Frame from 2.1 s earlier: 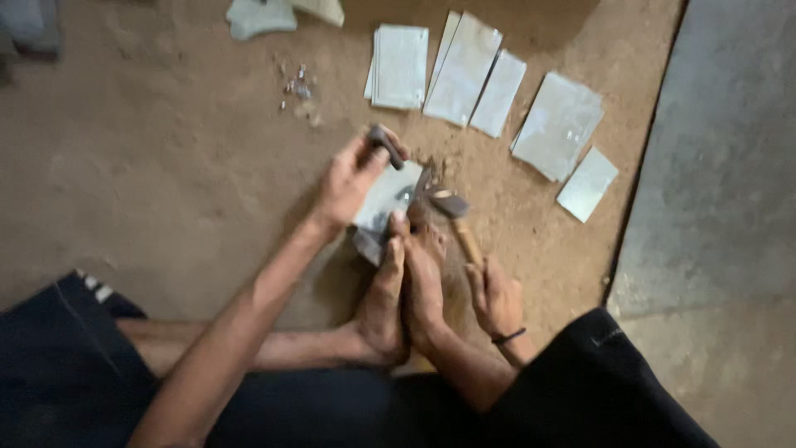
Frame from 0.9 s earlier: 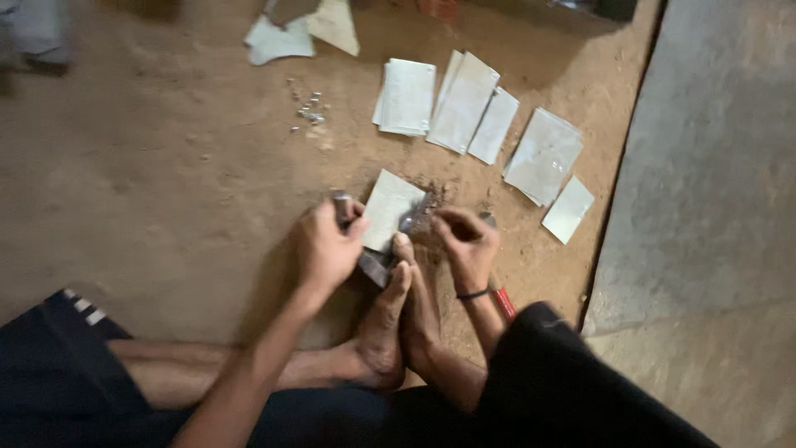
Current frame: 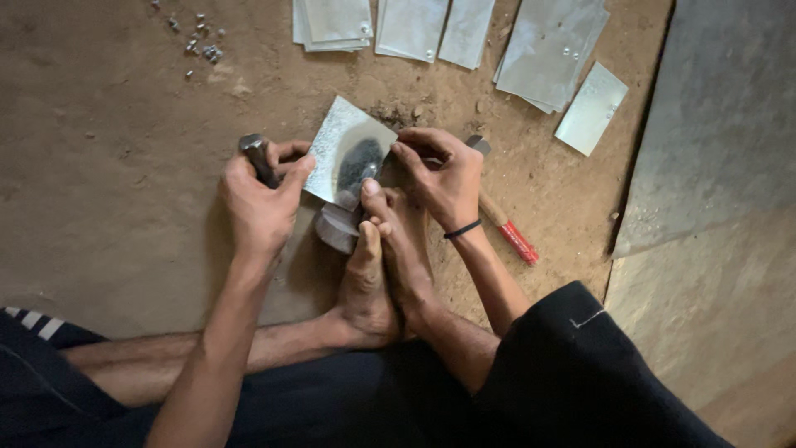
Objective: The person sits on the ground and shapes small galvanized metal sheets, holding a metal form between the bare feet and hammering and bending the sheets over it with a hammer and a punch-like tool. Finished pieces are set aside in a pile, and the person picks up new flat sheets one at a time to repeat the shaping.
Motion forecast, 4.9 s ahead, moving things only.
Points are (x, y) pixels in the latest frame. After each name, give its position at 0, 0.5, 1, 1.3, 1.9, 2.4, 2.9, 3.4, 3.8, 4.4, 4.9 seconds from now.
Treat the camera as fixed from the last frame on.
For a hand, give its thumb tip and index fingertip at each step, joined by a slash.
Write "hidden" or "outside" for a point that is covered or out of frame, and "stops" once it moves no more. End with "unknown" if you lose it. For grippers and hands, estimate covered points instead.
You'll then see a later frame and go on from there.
hammer with red-ended wooden handle: (493, 209) (493, 209) (472, 184) (624, 175) (673, 251) (718, 322) (713, 329) (673, 327) (486, 204) (487, 199) (488, 195)
steel punch: (259, 159) (265, 149) (369, 130) (384, 139) (394, 142) (392, 137) (346, 90) (277, 95) (291, 137) (340, 152) (211, 122)
small galvanized metal sheets: (348, 152) (342, 143) (326, 127) (326, 127) (326, 127) (326, 127) (326, 127) (326, 127) (340, 135) (500, 125) (593, 102)
left hand: (308, 159)/(281, 167) (306, 149)/(276, 145) (372, 145)/(374, 119) (373, 151)/(382, 125) (378, 151)/(393, 129) (379, 145)/(389, 124) (359, 106)/(363, 94) (300, 100)/(300, 94) (307, 149)/(289, 134) (385, 165)/(368, 147) (262, 117)/(243, 129)
right hand: (400, 146)/(406, 136) (399, 141)/(405, 129) (420, 186)/(441, 155) (368, 212)/(369, 195) (376, 200)/(377, 186) (368, 198)/(373, 184) (360, 204)/(360, 189) (359, 194)/(361, 183) (363, 202)/(369, 193) (504, 159)/(506, 139) (630, 154)/(660, 149)

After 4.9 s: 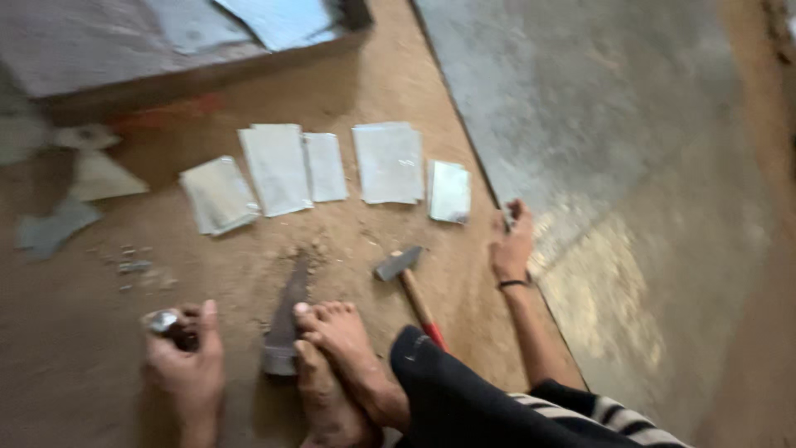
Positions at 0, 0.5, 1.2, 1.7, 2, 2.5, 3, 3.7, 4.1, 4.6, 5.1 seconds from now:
steel punch: (167, 325) (183, 330) (206, 335) (205, 330) (203, 327) (123, 324) (139, 338) (141, 339) (107, 353) (133, 342) (213, 297)
bunch of large square galvanized sheets: hidden outside outside outside outside (234, 244) (230, 294) (241, 288) (225, 290) (239, 304) (278, 281)
left hand: (208, 303)/(195, 320) (198, 303)/(166, 320) (212, 311)/(189, 325) (208, 306)/(186, 325) (209, 308)/(186, 324) (182, 305)/(145, 317) (194, 312)/(162, 333) (200, 317)/(155, 333) (177, 326)/(125, 343) (222, 328)/(166, 332) (271, 281)/(242, 287)
right hand: (497, 212)/(515, 201) outside (283, 60)/outside (307, 7)/outside outside (293, 228)/(289, 204) (301, 278)/(291, 266) (300, 281)/(293, 244) (312, 256)/(307, 214) (310, 290)/(309, 271) (311, 272)/(309, 258)

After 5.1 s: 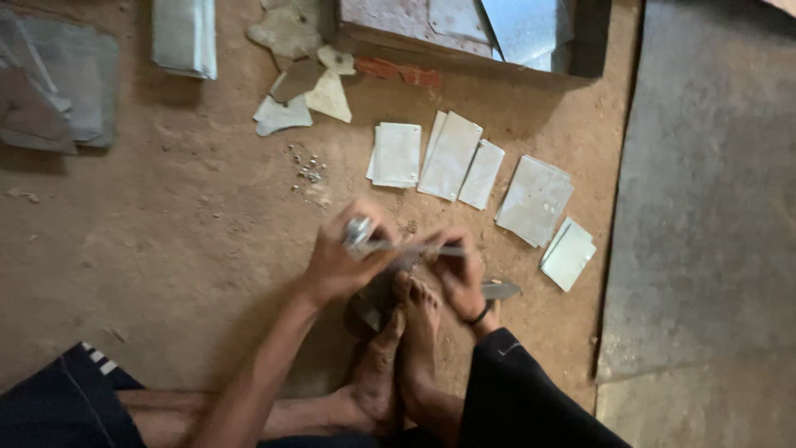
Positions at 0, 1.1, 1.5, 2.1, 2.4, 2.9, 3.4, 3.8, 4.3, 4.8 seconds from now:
steel punch: (358, 233) (449, 140) (447, 172) (435, 148) (338, 184) (327, 252) (334, 252) (342, 251) stops
bunch of large square galvanized sheets: (410, 250) (496, 169) (497, 178) (490, 157) (444, 162) (386, 208) (383, 217) (384, 231) (378, 227) (381, 215)
left hand: (405, 247)/(384, 238) (503, 163)/(465, 132) (457, 158)/(453, 156) (443, 147)/(439, 137) (384, 165)/(361, 184) (359, 241)/(360, 234) (359, 244)/(352, 249) (363, 243)/(356, 252) (365, 245)/(351, 247) (366, 247)/(357, 258)
right hand: (425, 255)/(431, 243) (504, 189)/(518, 175) (499, 186)/(520, 179) (492, 192)/(515, 172) (460, 214)/(463, 189) (406, 253)/(410, 221) (423, 246)/(432, 246) (330, 170)/(330, 158) (363, 190)/(359, 177) (394, 217)/(398, 212)

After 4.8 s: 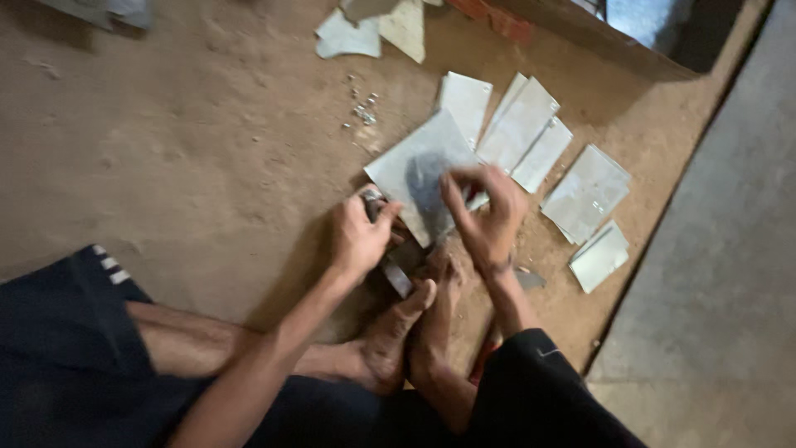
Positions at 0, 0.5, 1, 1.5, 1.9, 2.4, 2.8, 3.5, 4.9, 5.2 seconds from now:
hammer with red-ended wooden handle: (500, 321) (500, 321) (500, 321) (500, 321) (500, 321) (500, 321) (500, 321) (500, 321) (603, 372) (547, 341)
steel punch: (372, 204) (361, 206) (364, 206) (368, 207) (369, 203) (368, 204) (368, 204) (368, 208) (444, 262) (446, 240)
bunch of large square galvanized sheets: (423, 174) (429, 176) (427, 183) (431, 189) (431, 197) (433, 204) (432, 201) (430, 201) (432, 188) (432, 188)
left hand: (400, 205)/(387, 214) (394, 206)/(387, 207) (396, 205)/(386, 207) (399, 206)/(389, 209) (400, 204)/(390, 207) (399, 206)/(390, 207) (400, 205)/(390, 208) (400, 206)/(392, 211) (432, 263)/(452, 248) (434, 252)/(448, 233)
right hand: (447, 181)/(453, 177) (434, 258)/(438, 249) (465, 220)/(467, 219) (468, 221)/(468, 223) (465, 222)/(468, 224) (465, 222)/(467, 224) (465, 222)/(468, 225) (466, 224)/(467, 225) (432, 256)/(439, 233) (423, 264)/(438, 238)

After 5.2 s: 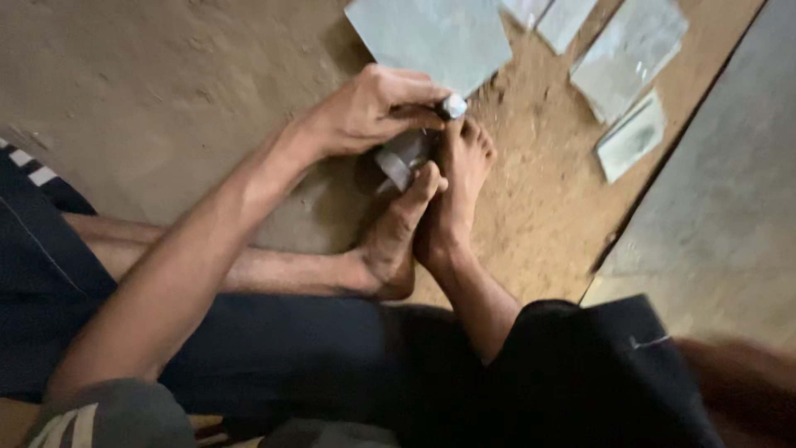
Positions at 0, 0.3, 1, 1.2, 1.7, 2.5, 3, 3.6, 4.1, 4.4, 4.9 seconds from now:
hammer with red-ended wooden handle: (571, 226) (515, 203) (738, 337) (679, 297) (547, 215) (762, 368) (695, 308) (528, 186) (532, 184) (563, 185) (586, 172)
steel punch: (450, 108) (454, 129) (451, 135) (452, 137) (449, 139) (453, 132) (450, 130) (448, 133) (446, 132) outside outside
bunch of large square galvanized sheets: (429, 37) (429, 37) (429, 37) (429, 37) (429, 37) (429, 37) (429, 37) (429, 37) (429, 37) (425, 30) (440, 16)
left hand: (436, 126)/(454, 98) (434, 134)/(460, 112) (425, 138)/(464, 115) (424, 141)/(466, 123) (424, 143)/(464, 124) (428, 138)/(460, 117) (429, 135)/(463, 113) (422, 131)/(461, 115) (420, 129)/(454, 113) outside (372, 27)/(343, 19)
right hand: (422, 146)/(440, 110) (437, 142)/(443, 119) (429, 145)/(449, 102) (434, 148)/(451, 104) (425, 154)/(445, 108) (436, 143)/(444, 115) (430, 146)/(447, 105) (443, 143)/(458, 113) (439, 148)/(447, 112) (424, 139)/(428, 112) (482, 101)/(492, 74)

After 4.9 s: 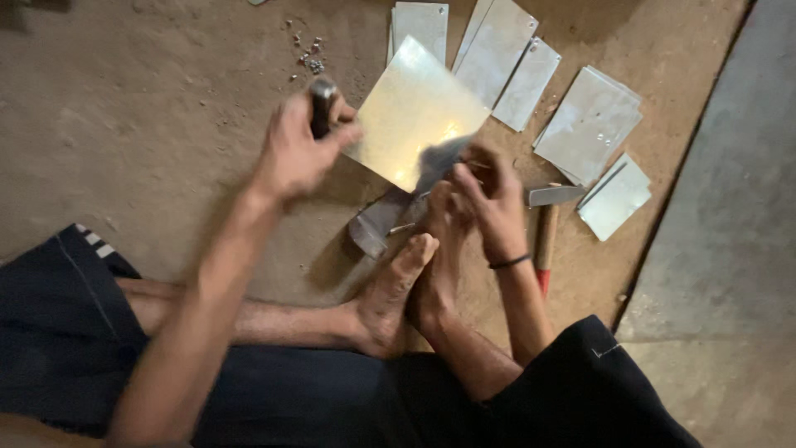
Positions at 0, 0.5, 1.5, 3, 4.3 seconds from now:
steel punch: (321, 107) (393, 196) (342, 165) (330, 167) (325, 176)
bunch of large square galvanized sheets: (414, 115) (483, 176) (403, 128) (403, 121) (398, 134)
left hand: (356, 129)/(333, 125) (415, 193)/(410, 187) (383, 168)/(359, 175) (377, 161)/(344, 170) (371, 169)/(342, 182)
right hand: (460, 176)/(469, 153) (505, 187)/(511, 175) (420, 80)/(413, 55) (438, 191)/(445, 182) (445, 160)/(453, 162)

